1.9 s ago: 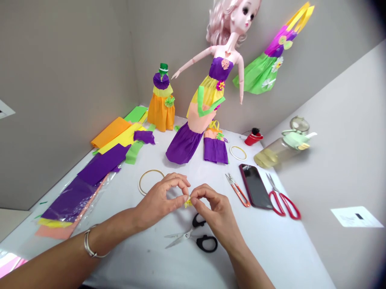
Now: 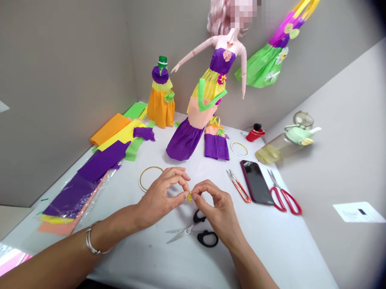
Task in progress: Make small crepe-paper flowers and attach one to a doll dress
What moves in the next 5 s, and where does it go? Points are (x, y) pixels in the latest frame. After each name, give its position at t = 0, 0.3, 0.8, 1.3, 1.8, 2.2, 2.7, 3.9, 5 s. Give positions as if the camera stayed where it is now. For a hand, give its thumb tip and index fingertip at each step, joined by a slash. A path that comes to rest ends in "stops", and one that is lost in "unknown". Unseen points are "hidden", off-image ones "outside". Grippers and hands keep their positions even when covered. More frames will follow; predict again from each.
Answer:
small yellow crepe-paper flower: (190, 197) (190, 197) (190, 196) (192, 195) (196, 190) (195, 189) stops
left hand: (189, 193)/(187, 195) (189, 193)/(188, 195) (189, 195)/(187, 195) (189, 194)/(187, 195) (182, 182)/(182, 181) (192, 194)/(190, 192) (189, 190)/(187, 191) stops
right hand: (195, 195)/(194, 201) (194, 194)/(194, 200) (194, 194)/(194, 201) (196, 191)/(196, 196) (201, 186)/(200, 190) (200, 186)/(199, 190) (197, 187)/(194, 185) (192, 191)/(191, 192) (192, 191)/(191, 194)

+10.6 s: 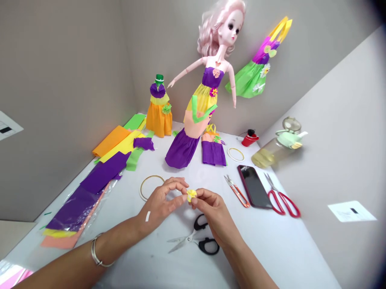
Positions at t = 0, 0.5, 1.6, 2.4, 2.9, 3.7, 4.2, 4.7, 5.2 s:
right hand: (191, 198)/(191, 202) (199, 197)/(198, 204) (192, 201)/(191, 207) stops

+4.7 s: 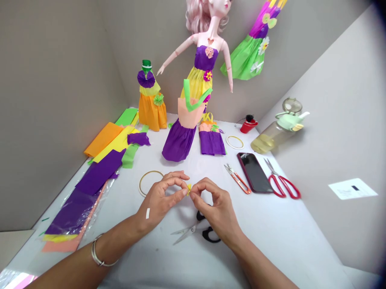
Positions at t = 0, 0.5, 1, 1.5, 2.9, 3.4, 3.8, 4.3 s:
left hand: (189, 191)/(187, 194) (189, 190)/(187, 193) (190, 192)/(187, 195) (187, 189)/(186, 193) (185, 185)/(190, 185) (186, 183)/(189, 186) (186, 186)/(188, 185) (185, 186)/(185, 190)

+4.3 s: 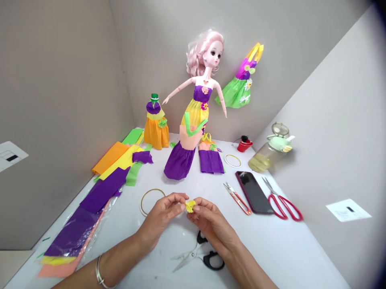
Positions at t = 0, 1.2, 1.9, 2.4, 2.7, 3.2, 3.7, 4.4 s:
small yellow crepe-paper flower: (190, 206) (187, 166) (194, 162) (193, 162) (193, 161) (195, 155) (194, 153) (192, 153)
left hand: (185, 205)/(186, 209) (182, 165)/(181, 167) (186, 162)/(187, 164) (185, 161)/(186, 163) (187, 160)/(187, 161) (194, 156)/(180, 134) (195, 152)/(181, 134) (190, 151)/(181, 136)
right hand: (195, 207)/(194, 209) (203, 172)/(203, 172) (201, 162)/(199, 164) (200, 162)/(198, 163) (201, 160)/(199, 163) (201, 154)/(199, 157) (200, 153)/(198, 157) (197, 151)/(199, 154)

